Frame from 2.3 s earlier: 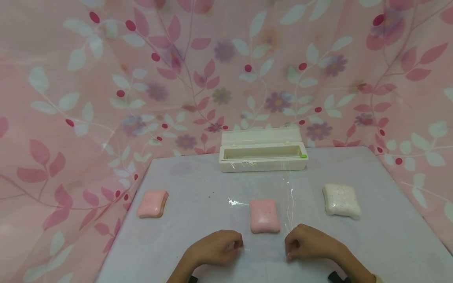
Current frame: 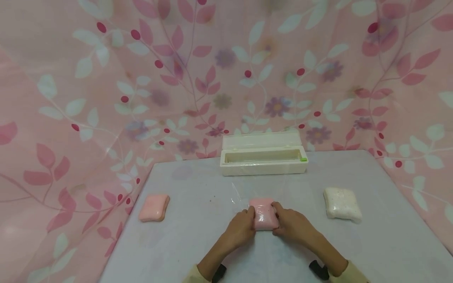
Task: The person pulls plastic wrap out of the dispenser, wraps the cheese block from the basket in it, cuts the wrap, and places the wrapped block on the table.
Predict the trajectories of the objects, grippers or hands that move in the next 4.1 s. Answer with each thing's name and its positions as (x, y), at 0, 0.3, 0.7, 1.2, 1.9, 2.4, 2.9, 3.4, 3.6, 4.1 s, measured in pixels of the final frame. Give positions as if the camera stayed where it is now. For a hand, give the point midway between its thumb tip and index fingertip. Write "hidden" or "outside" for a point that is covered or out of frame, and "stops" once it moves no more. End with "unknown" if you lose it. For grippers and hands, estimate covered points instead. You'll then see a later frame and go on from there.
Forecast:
pink cheese block: (263, 215) (263, 206) (262, 190) (261, 183) (261, 181) stops
clear plastic wrap sheet: (263, 206) (262, 199) (262, 188) (261, 182) (263, 181) (264, 181) (260, 179) stops
green slide cutter: (304, 160) (304, 160) (304, 160) (304, 160) (304, 160) (304, 160) (304, 160) (304, 160) (304, 159) (293, 160)
left hand: (254, 224) (252, 210) (251, 183) (252, 174) (248, 174) (249, 176) (261, 163) (297, 158) (303, 158) (293, 160)
right hand: (272, 220) (270, 205) (268, 182) (268, 174) (295, 162) (300, 160) stops

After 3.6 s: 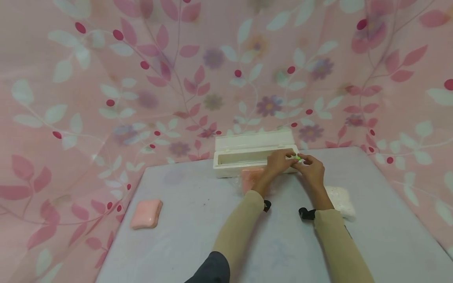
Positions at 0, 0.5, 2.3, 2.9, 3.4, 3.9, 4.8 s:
green slide cutter: (297, 158) (287, 159) hidden (217, 166) hidden hidden (218, 165)
left hand: (296, 157) (286, 159) unknown
right hand: (294, 159) (294, 159) (292, 158) (291, 159) (261, 163) stops

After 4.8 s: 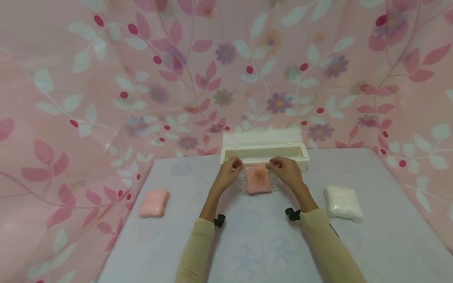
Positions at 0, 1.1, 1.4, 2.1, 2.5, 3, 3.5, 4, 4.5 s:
pink cheese block: (258, 178) (260, 179) (260, 178) (258, 180) (263, 177) (269, 189) stops
clear plastic wrap sheet: (258, 178) (259, 178) (259, 178) (258, 179) (262, 176) (269, 189) stops
left hand: (240, 166) (243, 166) (243, 166) (243, 168) (238, 168) (245, 175) (248, 198) (255, 198) (258, 197)
right hand: (268, 164) (266, 164) (269, 164) (268, 168) (282, 162) (282, 166) (284, 193) (281, 196) (279, 195)

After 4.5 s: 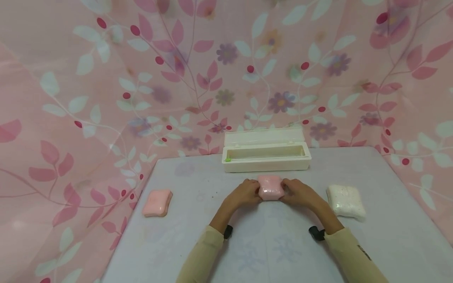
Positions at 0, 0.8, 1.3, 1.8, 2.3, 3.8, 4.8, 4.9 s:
pink cheese block: (270, 188) (271, 200) (270, 212) (270, 211) (269, 210) (266, 213) stops
clear plastic wrap sheet: (270, 188) (272, 202) (270, 211) (270, 210) (269, 209) (266, 212) stops
left hand: (260, 197) (265, 183) (268, 194) (265, 224) (263, 230) (254, 214) (270, 216) (270, 218)
right hand: (281, 194) (282, 206) (278, 228) (284, 227) (275, 237) (277, 219) (289, 192) (289, 192)

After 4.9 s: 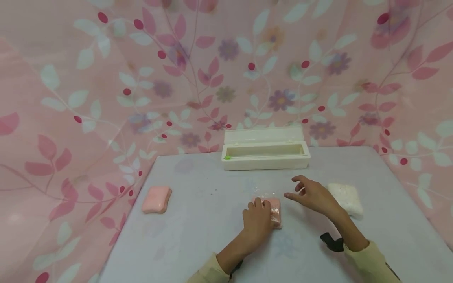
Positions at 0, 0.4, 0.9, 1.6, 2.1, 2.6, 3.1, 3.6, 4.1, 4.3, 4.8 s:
left hand: (270, 215) (263, 213) (265, 215) (260, 210) (259, 214) (260, 212) (258, 209) (259, 205) (259, 218) (259, 217) (260, 206)
right hand: (288, 189) (288, 190) (288, 191) (285, 196) (273, 220) (270, 217) (270, 211) (269, 212) (273, 222) (276, 221) (272, 210)

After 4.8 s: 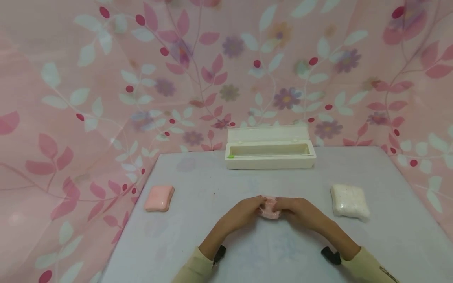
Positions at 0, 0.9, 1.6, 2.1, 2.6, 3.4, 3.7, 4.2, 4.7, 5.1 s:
pink cheese block: (269, 208) (268, 215) (291, 194) (345, 170) stops
clear plastic wrap sheet: (269, 208) (268, 215) (291, 194) (345, 170) stops
left hand: (263, 208) (260, 220) (257, 211) (249, 213) (241, 197) (249, 153) (249, 155) (248, 144) (248, 146) (250, 142)
right hand: (276, 212) (272, 223) (299, 199) (352, 174) unknown

